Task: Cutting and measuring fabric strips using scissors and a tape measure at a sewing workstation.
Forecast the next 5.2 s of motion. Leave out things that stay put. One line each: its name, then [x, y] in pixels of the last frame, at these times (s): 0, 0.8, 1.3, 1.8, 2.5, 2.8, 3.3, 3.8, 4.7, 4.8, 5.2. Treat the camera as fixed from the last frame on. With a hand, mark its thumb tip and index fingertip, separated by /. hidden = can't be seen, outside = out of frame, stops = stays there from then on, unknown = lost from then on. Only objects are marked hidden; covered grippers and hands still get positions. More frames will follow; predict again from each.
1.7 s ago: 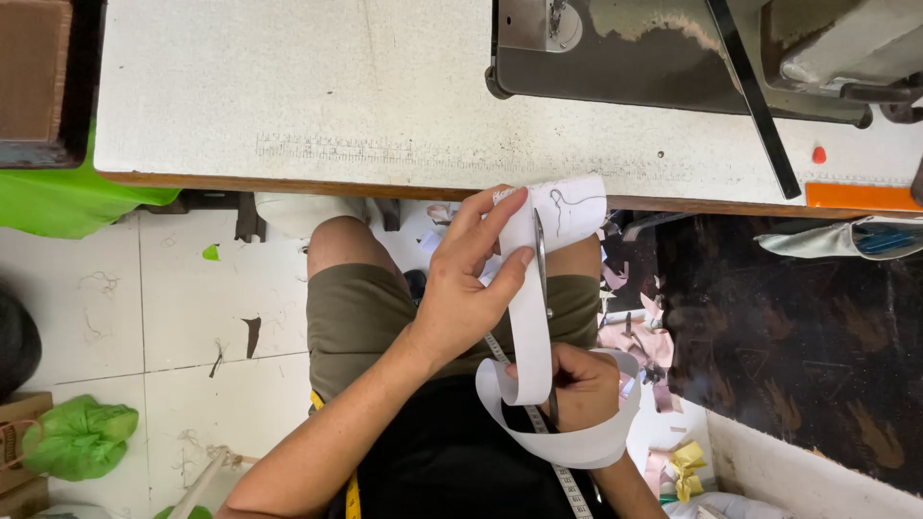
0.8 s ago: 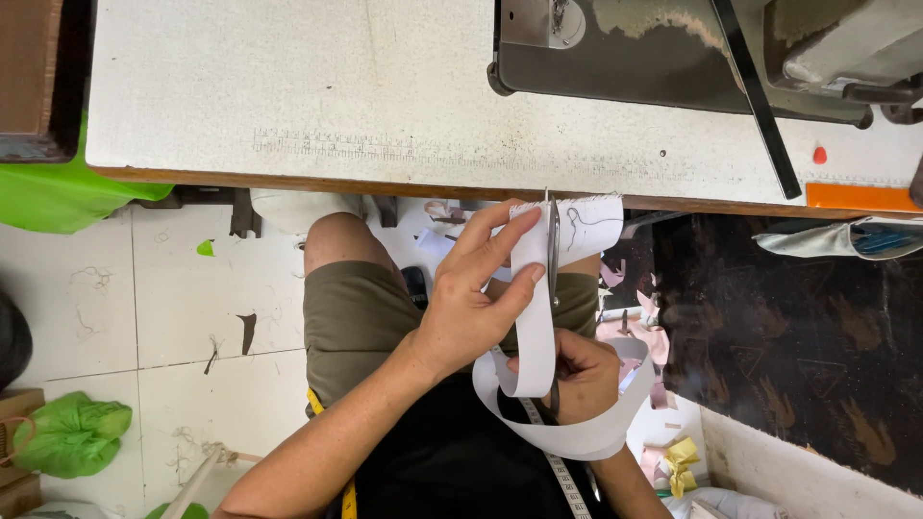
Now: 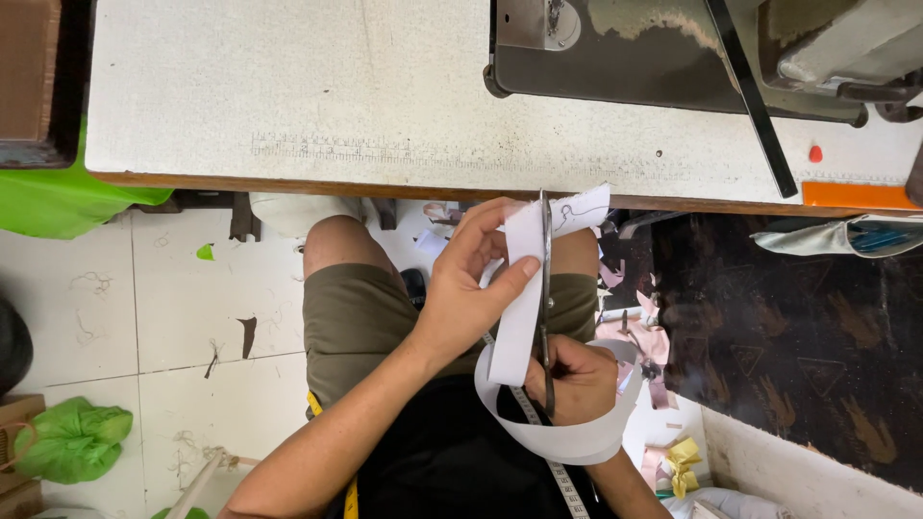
metal tailor scissors: [545, 300] [653, 209] [712, 91] [640, 29] [449, 157] [443, 137] [437, 98] [454, 106] [558, 352] [560, 356] [560, 361]
wide white fabric strip: [580, 211] [534, 237] [607, 152] [525, 151] outside outside [441, 148] [457, 170] [552, 177] [549, 183] [549, 197]
narrow white fabric strip: [508, 368] [595, 392] [456, 338] [253, 418] stops
left hand: [531, 262]/[522, 213] [484, 287]/[490, 283] [15, 453]/[23, 453] [453, 290]/[414, 199] outside [384, 250]/[380, 228] [458, 290]/[453, 273] [461, 357]/[420, 299] [556, 299]/[561, 261] [554, 303]/[558, 266] [555, 313]/[558, 276]
right hand: [511, 352]/[561, 387] [540, 275]/[560, 247] [615, 146]/[636, 136] [539, 170]/[553, 133] [459, 203]/[458, 240] [459, 151]/[449, 189] [435, 92]/[430, 145] [429, 101]/[428, 144] [530, 414]/[539, 404] [528, 415]/[542, 404] [531, 423]/[548, 418]

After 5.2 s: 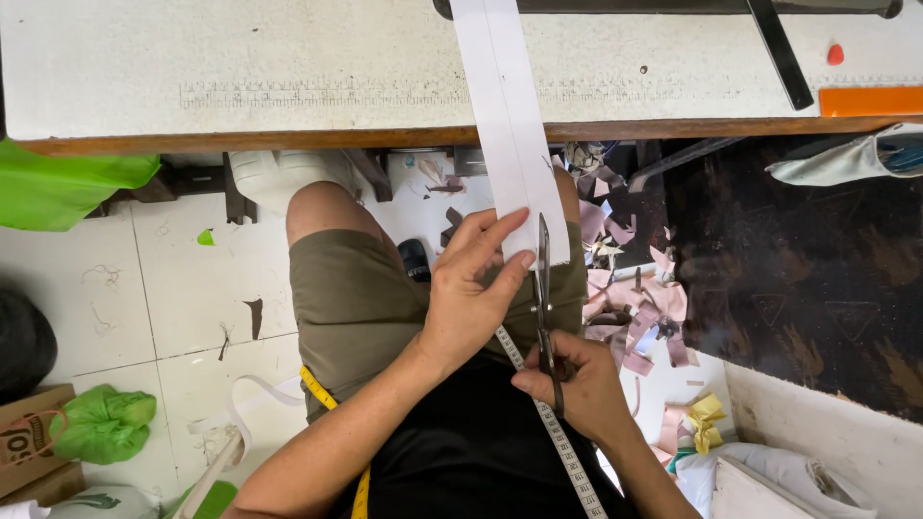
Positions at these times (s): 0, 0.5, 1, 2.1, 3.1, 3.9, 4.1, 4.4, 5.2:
metal tailor scissors: [544, 311] [546, 320] [544, 325] [546, 329] [545, 336] [545, 328] [544, 329] [541, 329] [536, 326]
wide white fabric strip: [508, 123] [506, 127] [503, 125] [494, 125] [500, 123] [491, 131] [488, 132] [488, 133] [476, 132]
left hand: [526, 255]/[525, 213] [526, 266]/[520, 219] [524, 272]/[519, 224] [522, 279]/[517, 225] [520, 265]/[509, 213] [517, 281]/[514, 219] [517, 283]/[514, 222] [516, 283]/[514, 222] [510, 278]/[501, 220]
right hand: [514, 377]/[534, 372] [518, 375]/[543, 387] [518, 377]/[551, 399] [515, 384]/[544, 399] [530, 397]/[548, 409] [514, 389]/[542, 397] [515, 388]/[544, 400] [516, 387]/[552, 406] [506, 389]/[539, 399]

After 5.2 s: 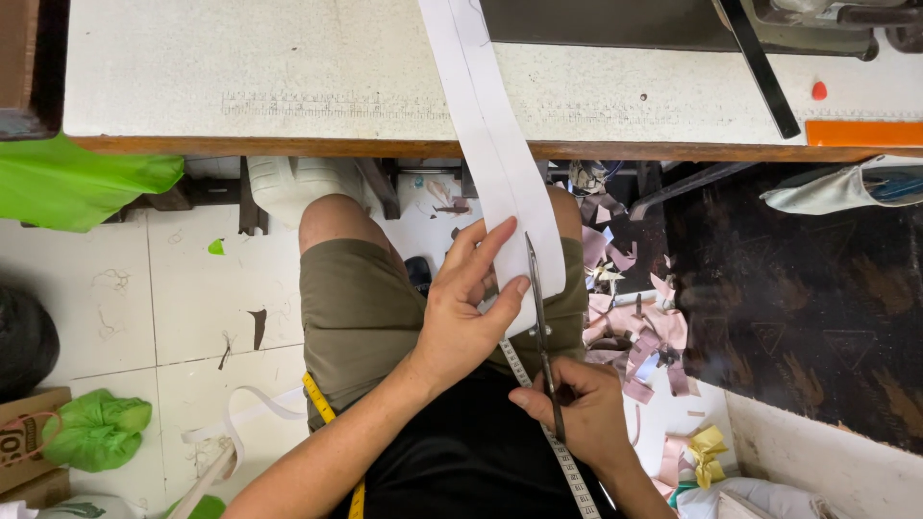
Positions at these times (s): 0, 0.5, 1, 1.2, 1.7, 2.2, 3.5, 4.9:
left hand: [519, 281]/[513, 225] [519, 284]/[512, 228] [512, 263]/[502, 214] [518, 282]/[512, 227] [517, 282]/[512, 227] [513, 267]/[511, 221] [520, 279]/[515, 226] [518, 281]/[513, 225]
right hand: [511, 392]/[542, 403] [516, 388]/[560, 413] [510, 394]/[545, 413] [509, 391]/[538, 404] [513, 385]/[557, 411] [510, 387]/[549, 411] [511, 388]/[545, 404] [508, 390]/[538, 403]

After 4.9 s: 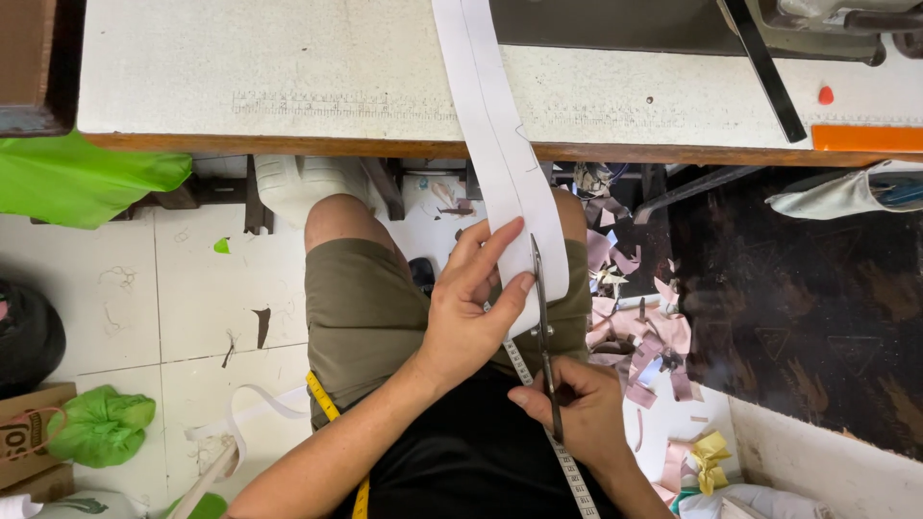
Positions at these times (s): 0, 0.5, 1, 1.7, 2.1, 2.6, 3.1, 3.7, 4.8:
wide white fabric strip: [500, 150] [500, 150] [505, 150] [513, 157] [512, 157] [519, 158] [518, 157] [530, 160] [520, 156]
left hand: [523, 280]/[518, 225] [521, 280]/[516, 227] [518, 259]/[513, 215] [521, 280]/[523, 229] [516, 247]/[515, 209] [525, 280]/[522, 230] [525, 281]/[523, 232] [530, 275]/[533, 223] [520, 242]/[522, 214]
right hand: [512, 390]/[541, 403] [514, 386]/[558, 411] [513, 389]/[544, 409] [515, 384]/[560, 412] [516, 391]/[557, 416] [514, 388]/[542, 401] [516, 384]/[556, 411] [518, 386]/[545, 400] [514, 385]/[550, 411]

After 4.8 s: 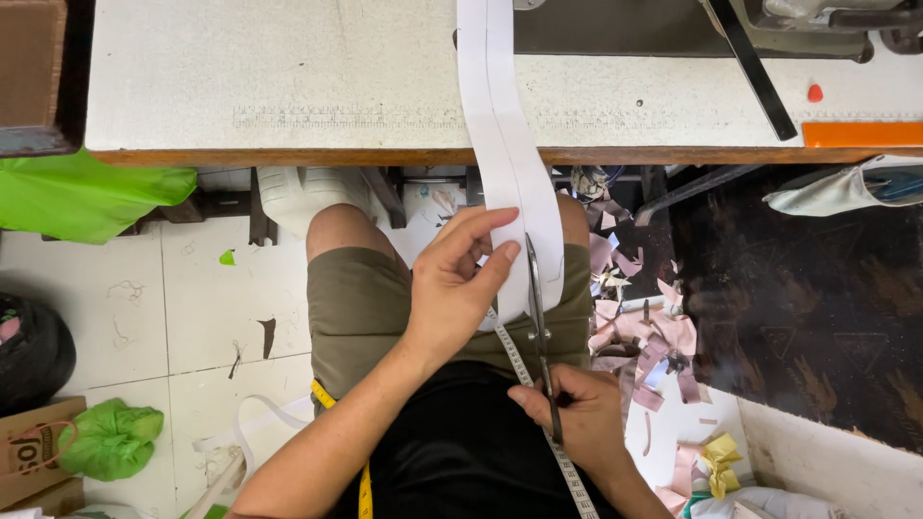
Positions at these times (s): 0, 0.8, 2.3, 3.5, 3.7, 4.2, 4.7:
wide white fabric strip: [511, 161] [507, 170] [509, 176] [510, 184] [512, 186] [526, 192] [527, 197]
left hand: [513, 245]/[515, 218] [518, 280]/[520, 231] [518, 283]/[518, 232] [514, 282]/[516, 232] [515, 283]/[515, 233] [524, 283]/[521, 232] [524, 287]/[521, 238]

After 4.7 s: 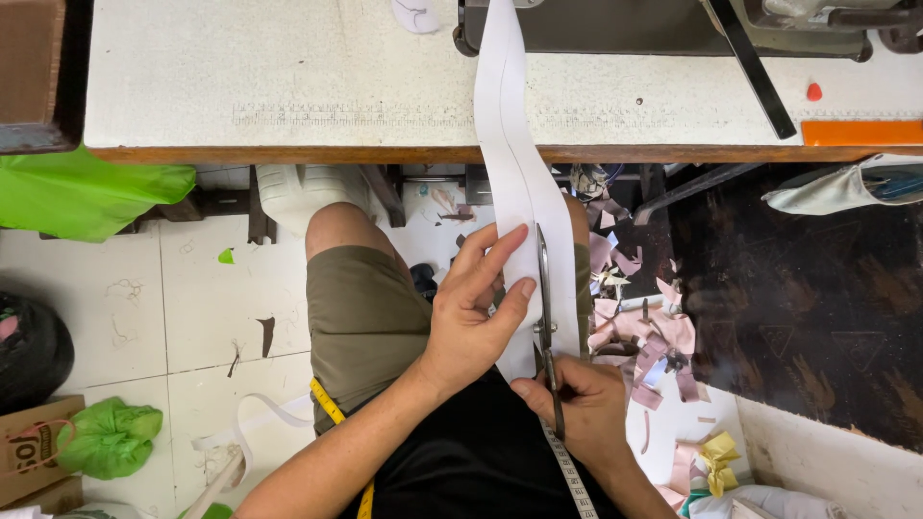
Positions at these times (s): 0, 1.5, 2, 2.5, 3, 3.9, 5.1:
wide white fabric strip: [526, 193] [525, 193] [525, 188] [526, 176] [524, 173] [522, 190] [539, 248]
left hand: [524, 283]/[521, 234] [525, 281]/[520, 227] [525, 274]/[525, 219] [525, 282]/[524, 224] [519, 248]/[518, 210] [518, 277]/[516, 225] [521, 276]/[522, 224]

